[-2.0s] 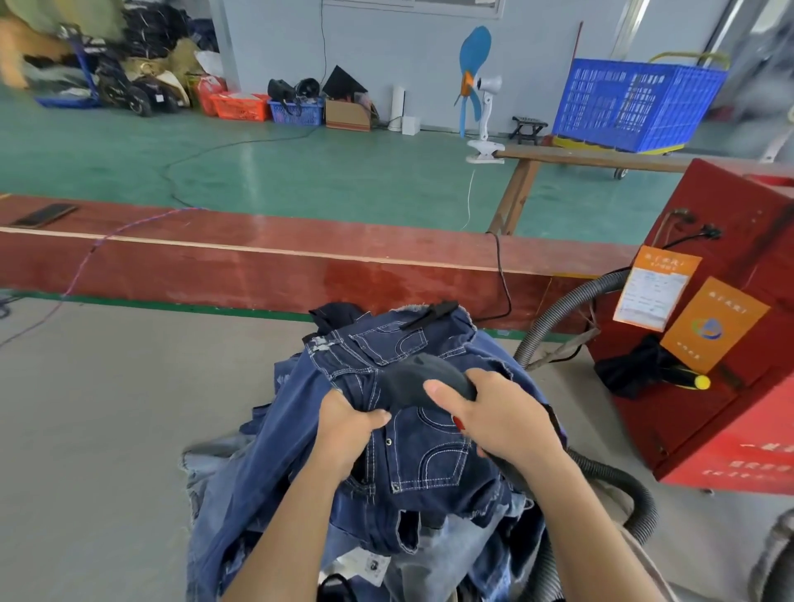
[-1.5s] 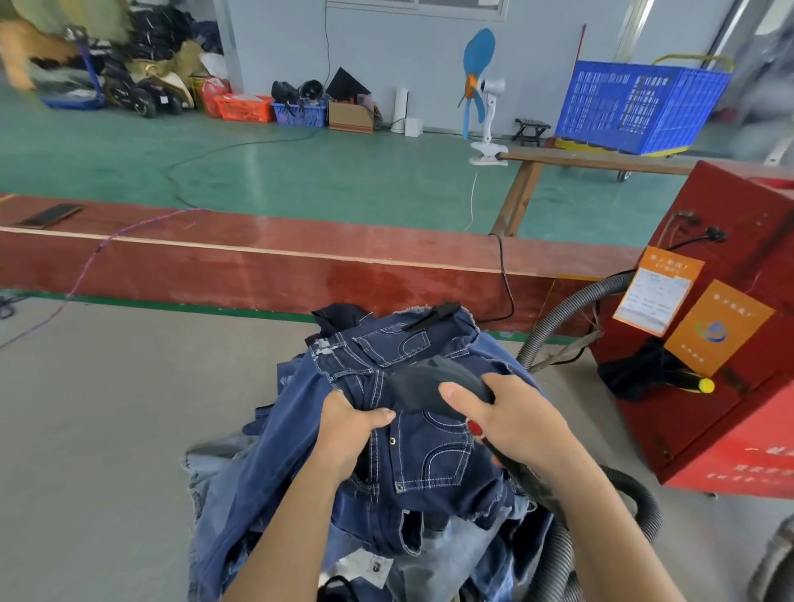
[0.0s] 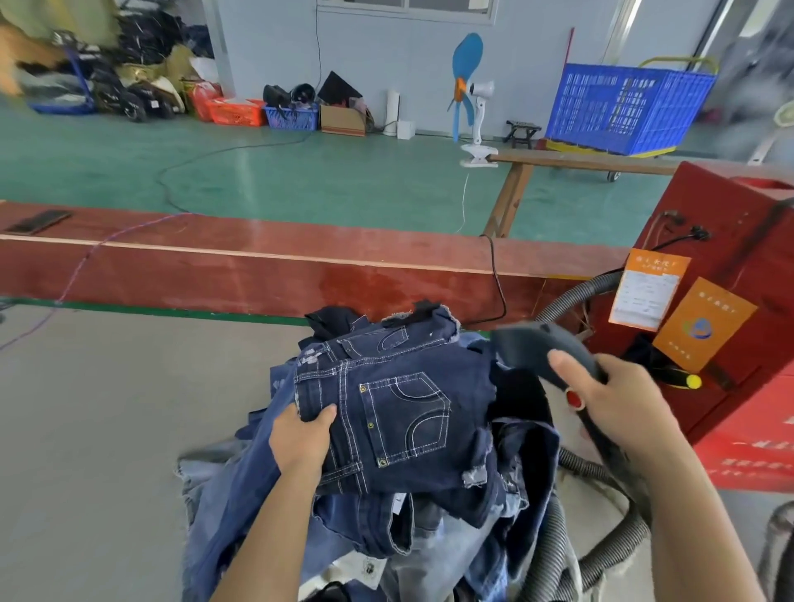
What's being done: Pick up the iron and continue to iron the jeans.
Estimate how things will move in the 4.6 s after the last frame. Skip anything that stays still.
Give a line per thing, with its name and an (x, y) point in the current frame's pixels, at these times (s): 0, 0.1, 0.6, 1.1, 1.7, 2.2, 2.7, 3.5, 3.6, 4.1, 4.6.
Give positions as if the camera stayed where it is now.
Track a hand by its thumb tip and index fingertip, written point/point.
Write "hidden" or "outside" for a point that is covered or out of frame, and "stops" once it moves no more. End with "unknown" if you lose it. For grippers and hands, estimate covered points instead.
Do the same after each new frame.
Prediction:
dark gray handheld iron with hose: (550, 349) (570, 324) (495, 402) (547, 336) (507, 385) (546, 380) (563, 350) (472, 386) (473, 382) (527, 377) (573, 330)
dark denim shorts with white stitching: (395, 400) (397, 403) (404, 403) (379, 393) (381, 402) (403, 410) (400, 401) (413, 410) (412, 406) (415, 415) (422, 410)
left hand: (331, 402)/(323, 406) (336, 401)/(326, 404) (384, 441)/(371, 415) (313, 416)/(267, 377) (445, 474)/(450, 480) (440, 308)/(429, 328) (333, 374)/(293, 386) (347, 390)/(341, 407) (354, 390)/(350, 394) (338, 413)/(296, 381) (426, 439)/(429, 416)
right hand: (550, 348)/(571, 388) (572, 329)/(587, 373) (487, 397)/(524, 421) (547, 336)/(560, 373) (505, 379)/(529, 408) (545, 373)/(567, 411) (563, 350)/(575, 386) (467, 382)/(498, 409) (469, 381)/(502, 409) (527, 379)/(553, 415) (570, 328)/(585, 371)

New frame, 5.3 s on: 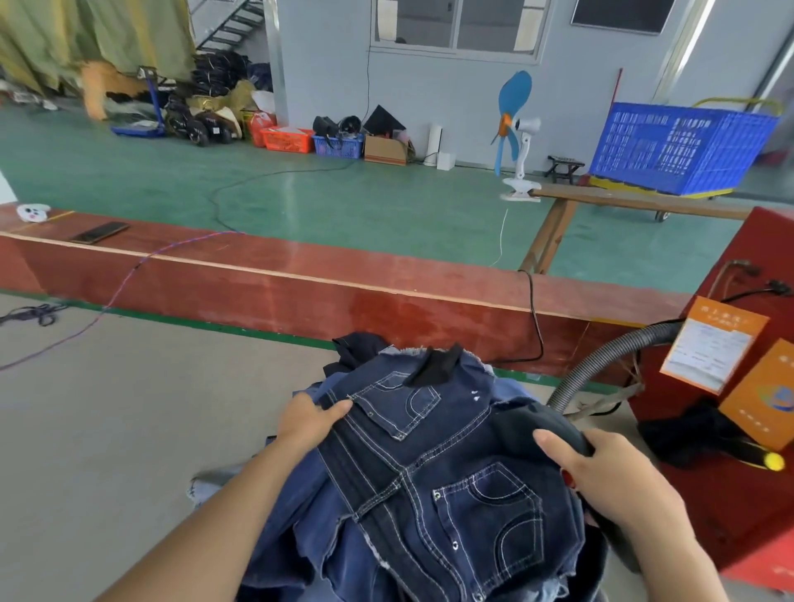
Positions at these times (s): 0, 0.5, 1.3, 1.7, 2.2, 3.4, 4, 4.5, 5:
dark gray handheld iron with hose: (541, 429) (578, 433) (501, 413) (622, 395) (473, 429) (434, 400) (449, 360) (493, 379) (453, 449)
dark denim shorts with white stitching: (447, 469) (449, 470) (449, 470) (454, 472) (437, 472) (440, 477) (444, 485) (466, 487) (449, 507)
left hand: (349, 402)/(331, 412) (438, 458)/(423, 397) (433, 573)/(437, 502) (354, 447)/(361, 434) (335, 408)/(336, 398) (385, 449)/(393, 409) (403, 444)/(403, 408) (419, 398)/(393, 384) (397, 409)/(377, 420)
right hand: (535, 427)/(562, 464) (577, 430)/(600, 476) (494, 414)/(529, 449) (636, 413)/(662, 459) (468, 432)/(508, 467) (445, 411)/(480, 443) (453, 368)/(471, 404) (503, 389)/(520, 420) (447, 448)/(497, 475)

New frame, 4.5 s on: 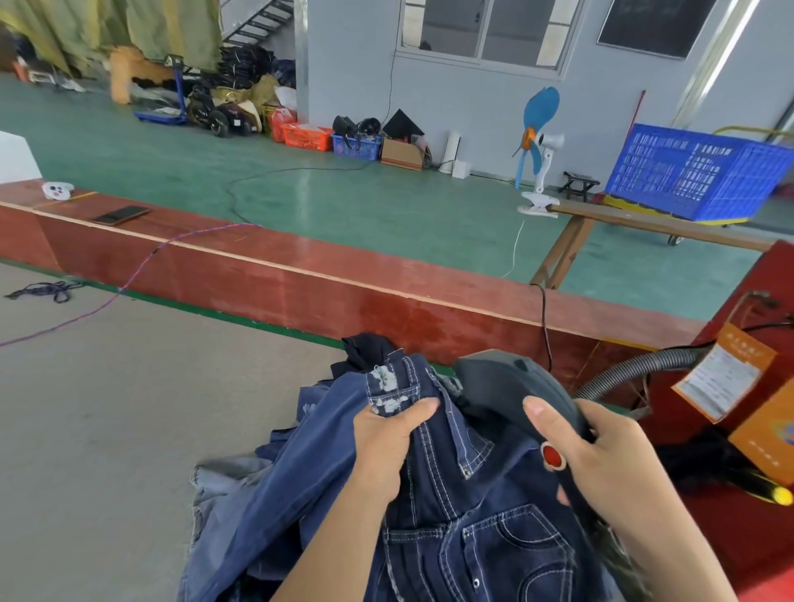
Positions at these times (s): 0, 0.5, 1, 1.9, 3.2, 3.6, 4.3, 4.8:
dark gray handheld iron with hose: (520, 392) (471, 457) (525, 406) (479, 404) (567, 387) (528, 415) (525, 405) (528, 402)
dark denim shorts with white stitching: (478, 496) (460, 515) (478, 498) (472, 507) (493, 481) (501, 488) (504, 493) (503, 495)
left hand: (437, 404)/(410, 388) (415, 413)/(390, 422) (420, 419)/(408, 397) (424, 423)/(418, 396) (458, 411)/(462, 383) (462, 415)/(466, 374) (465, 418)/(469, 374) (467, 426)/(473, 378)
right hand: (533, 403)/(543, 435) (467, 456)/(513, 487) (539, 421)/(554, 453) (487, 407)/(522, 445) (575, 394)/(600, 450) (533, 412)/(570, 463) (525, 401)/(546, 433) (528, 396)/(550, 422)

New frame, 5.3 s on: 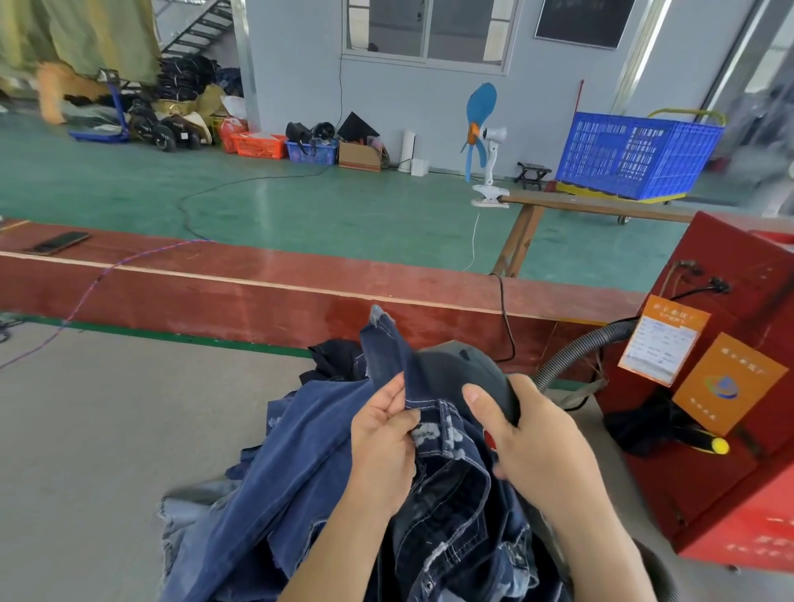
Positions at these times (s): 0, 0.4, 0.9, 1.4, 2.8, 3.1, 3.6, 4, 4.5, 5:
dark gray handheld iron with hose: (471, 381) (469, 393) (463, 394) (463, 401) (479, 378) (485, 382) (466, 386) (462, 395) (463, 398) (486, 386)
dark denim shorts with white stitching: (453, 472) (448, 477) (450, 478) (454, 482) (434, 469) (438, 470) (443, 474) stops
left hand: (417, 412)/(421, 371) (402, 392)/(408, 366) (409, 395)/(417, 369) (403, 397)/(414, 370) (379, 394)/(373, 360) (380, 399)/(387, 364) (420, 416)/(406, 370) (423, 416)/(410, 369) (423, 427)/(416, 369) (417, 424)/(412, 365)
right hand: (468, 383)/(489, 403) (470, 388)/(481, 360) (459, 391)/(473, 348) (459, 392)/(471, 353) (476, 377)/(492, 342) (481, 381)/(497, 346) (463, 385)/(476, 342) (453, 388)/(468, 344) (452, 390)/(467, 346) (478, 386)/(490, 341)

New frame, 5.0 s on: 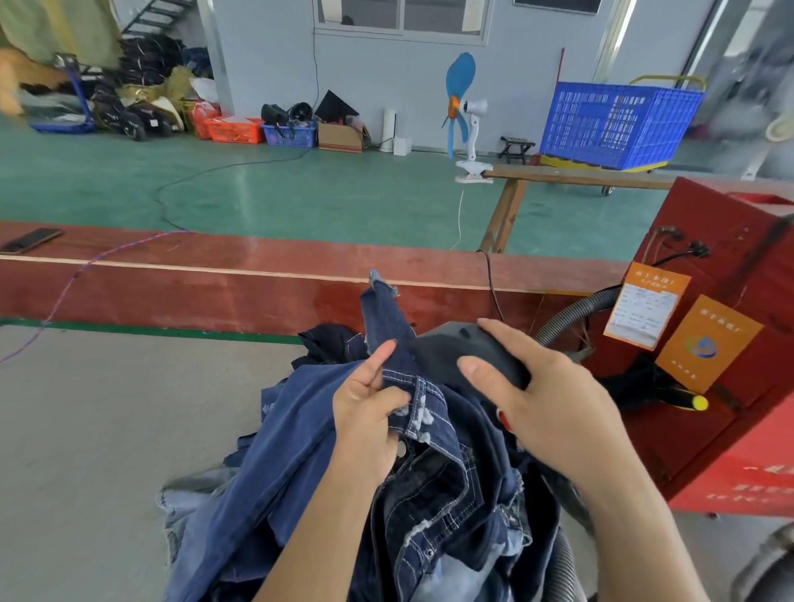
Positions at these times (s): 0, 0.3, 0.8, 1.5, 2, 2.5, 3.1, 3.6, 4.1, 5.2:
dark gray handheld iron with hose: (473, 356) (449, 354) (496, 330) (422, 362) (458, 383) (461, 383) (458, 387) (531, 362) (546, 354) (559, 369)
dark denim shorts with white stitching: (437, 441) (438, 442) (426, 434) (398, 448) (379, 451) (375, 442) (361, 444) (363, 446) (403, 437) (461, 256)
left hand: (407, 399)/(399, 342) (411, 400)/(405, 346) (381, 383)/(376, 334) (326, 400)/(337, 346) (316, 437)/(283, 421) (280, 421)/(288, 441) (293, 487)/(240, 444) (425, 495)/(476, 433) (398, 343)/(411, 348) outside
right hand: (464, 357)/(475, 313) (441, 361)/(455, 314) (491, 334)/(508, 294) (417, 364)/(429, 322) (449, 378)/(460, 350) (454, 379)/(470, 353) (448, 385)/(462, 356) (531, 355)/(549, 330) (546, 350)/(565, 327) (542, 385)/(555, 341)

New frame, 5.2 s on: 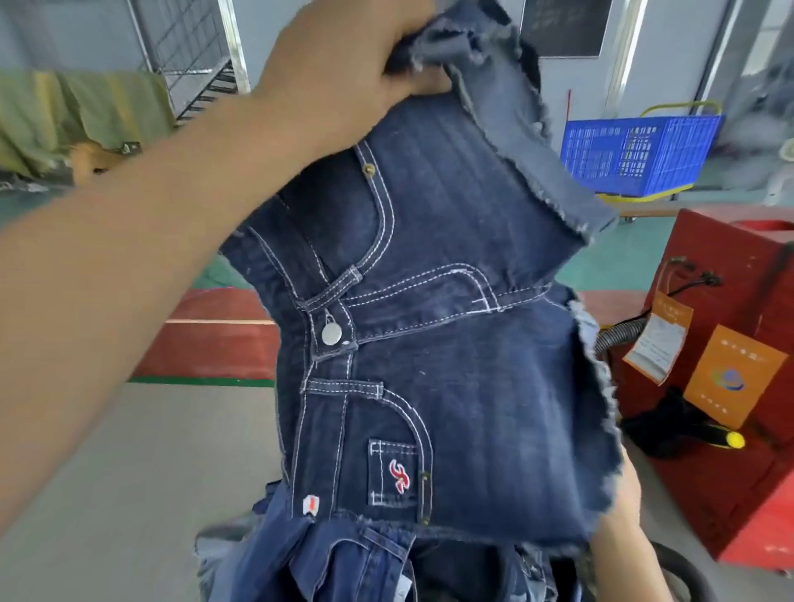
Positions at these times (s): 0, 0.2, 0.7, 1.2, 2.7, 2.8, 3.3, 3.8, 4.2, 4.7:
dark gray handheld iron with hose: (559, 408) (561, 410) (502, 408) (461, 412) (377, 446) (403, 444) (415, 436) (425, 436) (445, 408) (391, 433)
dark denim shorts with white stitching: (440, 310) (420, 387) (394, 491) (396, 500) stops
left hand: (457, 67)/(430, 39) (410, 231)/(391, 204) (323, 473)/(304, 483) (312, 513)/(306, 500) (337, 469)/(346, 443) (339, 470)/(348, 445) (333, 474)/(346, 448) (326, 501)/(335, 459) (347, 474)/(348, 446) (353, 479)/(354, 437)
right hand: (542, 425)/(553, 380) (545, 405)/(567, 384) (496, 405)/(514, 379) (456, 410)/(472, 380) (372, 455)/(382, 412) (395, 450)/(406, 412) (407, 438)/(419, 402) (417, 438)/(430, 405) (437, 410)/(455, 378) (383, 439)/(394, 403)

